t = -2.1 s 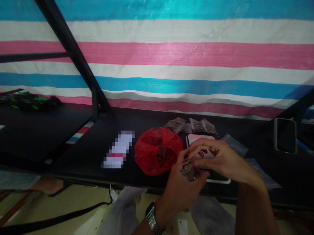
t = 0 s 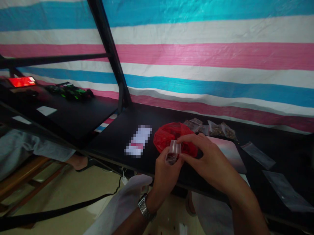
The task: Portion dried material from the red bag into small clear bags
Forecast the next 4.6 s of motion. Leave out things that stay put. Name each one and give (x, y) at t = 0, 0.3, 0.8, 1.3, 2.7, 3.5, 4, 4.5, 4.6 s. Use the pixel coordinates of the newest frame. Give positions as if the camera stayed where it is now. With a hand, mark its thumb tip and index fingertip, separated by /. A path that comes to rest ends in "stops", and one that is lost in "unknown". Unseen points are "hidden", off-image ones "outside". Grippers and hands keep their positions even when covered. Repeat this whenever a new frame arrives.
small clear bag of dried material: (171, 158) (170, 156) (164, 155) (171, 155) (178, 155) (227, 146) (222, 150) stops
small clear scoop cup: (175, 148) (180, 136) (177, 146) (174, 145) (185, 145) stops
left hand: (183, 155)/(180, 153) (183, 153)/(179, 152) (175, 151)/(173, 151) (181, 152)/(180, 149) (190, 155)/(184, 155) (183, 155)/(177, 149) (182, 163)/(185, 161) (191, 176)/(201, 174) (192, 176)/(201, 174)
right hand: (180, 153)/(175, 144) (183, 143)/(180, 135) (181, 145)/(179, 142) (178, 149)/(175, 140) (209, 141)/(204, 145) (235, 139)/(233, 139) (236, 136)/(231, 135) (253, 134)/(243, 134) (253, 135)/(244, 134)

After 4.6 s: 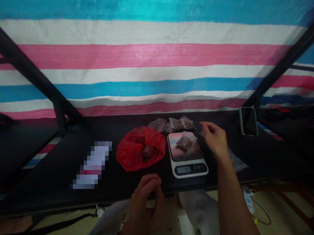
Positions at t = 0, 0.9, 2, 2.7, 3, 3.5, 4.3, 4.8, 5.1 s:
small clear bag of dried material: (185, 143) (183, 145) (166, 174) (154, 163) (158, 162) (160, 157) (147, 163) (139, 158) (141, 114)
left hand: (154, 185)/(160, 182) (162, 182)/(169, 179) (157, 166)/(163, 166) (146, 157)/(152, 158) (151, 156)/(155, 156) (152, 154)/(158, 156) (138, 158)/(146, 156) (130, 160)/(135, 152) (132, 162)/(136, 157)
right hand: (203, 124)/(198, 123) (191, 133)/(190, 137) (158, 165)/(154, 158) (154, 154)/(155, 143) (154, 153)/(155, 145) (154, 151)/(156, 139) (140, 156)/(140, 147) (140, 143)/(136, 137) (140, 106)/(139, 106)

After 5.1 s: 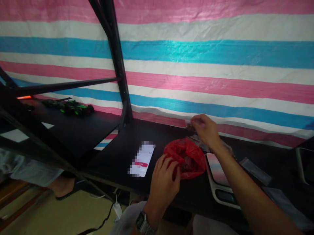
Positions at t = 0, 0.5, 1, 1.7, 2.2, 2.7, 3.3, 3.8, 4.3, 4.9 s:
small clear bag of dried material: (191, 128) (182, 140) stops
red plastic bag: (184, 157) (183, 160) (184, 157) (189, 163) (189, 163) (189, 163) (189, 163) (189, 163) (185, 163) (183, 163)
small clear zip bag: (285, 204) (285, 204) (285, 204) (284, 205) (288, 200) outside outside (211, 213) (189, 212) (167, 169)
left hand: (176, 167)/(180, 164) (163, 162)/(168, 159) (164, 160)/(169, 160) (186, 182)/(198, 182) (221, 219)/(242, 230) outside outside/(241, 219) (207, 213)/(217, 201) (188, 195)/(191, 194) (166, 166)/(164, 155)
right hand: (192, 122)/(189, 121) (193, 151)/(185, 144) (202, 149)/(189, 148) (277, 191)/(274, 189) (296, 216)/(280, 210) outside/(298, 230) outside/(233, 209) (213, 217)/(196, 184) (170, 162)/(161, 163) (184, 146)/(183, 157)

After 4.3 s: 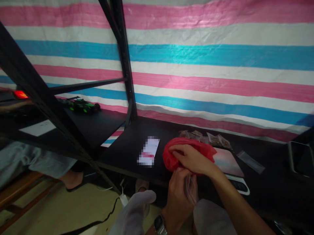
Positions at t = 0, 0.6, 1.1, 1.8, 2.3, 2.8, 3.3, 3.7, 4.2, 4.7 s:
small clear scoop cup: hidden hidden (185, 156) (184, 156) (184, 161) (182, 159) (185, 152) (192, 149) (186, 149) (186, 150)
small clear zip bag: (191, 188) (171, 158) (180, 161) (171, 157) (173, 156) (176, 155) (181, 150) (190, 153) (189, 154) (188, 155)
left hand: (190, 175)/(192, 174) (169, 156)/(167, 146) (175, 164)/(178, 154) (172, 151)/(173, 149) (176, 151)/(174, 150) (177, 149)/(172, 144) (185, 150)/(171, 140) (191, 154)/(189, 148) (193, 156)/(187, 145) (188, 155)/(185, 148)
right hand: (174, 151)/(166, 152) (185, 139)/(185, 148) (188, 156)/(190, 159) (190, 154)/(185, 150) (189, 163)/(185, 157) (187, 159)/(184, 157) (191, 151)/(189, 149) (199, 148)/(196, 145) (194, 152)/(189, 146) (193, 153)/(188, 145)

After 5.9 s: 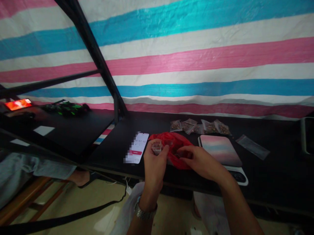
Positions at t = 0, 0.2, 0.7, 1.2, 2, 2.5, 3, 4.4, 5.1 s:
red plastic bag: (174, 148) (174, 148) (174, 148) (174, 148) (168, 144) (173, 144) stops
small clear scoop cup: (177, 153) (176, 155) (182, 152) (177, 152) (169, 153) (170, 152) (172, 152) (168, 150) (168, 147)
small clear zip bag: (156, 148) (159, 149) (167, 155) (161, 154) (159, 156) (157, 155) (159, 156) (165, 155) (165, 155)
left hand: (168, 145)/(162, 142) (169, 146)/(164, 143) (175, 156)/(173, 152) (166, 158)/(166, 151) (166, 156)/(164, 155) (165, 154)/(162, 153) (165, 152)/(163, 150) (175, 153)/(169, 147) (177, 151)/(170, 147)
right hand: (181, 159)/(173, 154) (179, 160)/(173, 157) (185, 151)/(181, 146) (182, 150)/(176, 145) (175, 155)/(169, 151) (172, 155)/(170, 152) (175, 153)/(173, 152) (171, 154)/(164, 146) (172, 152)/(164, 142)

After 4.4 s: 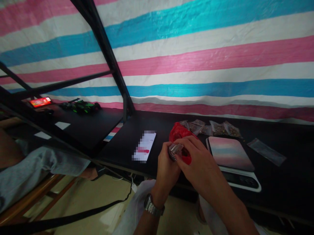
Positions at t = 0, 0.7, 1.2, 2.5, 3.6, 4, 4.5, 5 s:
red plastic bag: (182, 137) (182, 137) (182, 137) (182, 137) (182, 137) (182, 137) (182, 137) (177, 147)
small clear scoop cup: (176, 149) (176, 146) (188, 137) (185, 149) (182, 151) (182, 148) (184, 149) (178, 151)
small clear zip bag: (172, 154) (173, 154) (168, 151) (175, 153) (161, 148) (160, 148) (164, 149) (156, 147)
left hand: (182, 153)/(177, 147) (185, 150)/(178, 147) (180, 149)/(172, 146) (180, 155)/(177, 146) (173, 150)/(165, 143) (172, 152)/(166, 144) (174, 156)/(170, 145) (168, 152)/(161, 144)
right hand: (179, 153)/(172, 145) (180, 151)/(172, 141) (189, 142)/(189, 132) (192, 148)/(189, 143) (183, 153)/(181, 150) (186, 148)/(183, 146) (187, 152)/(184, 147) (181, 151)/(178, 149)

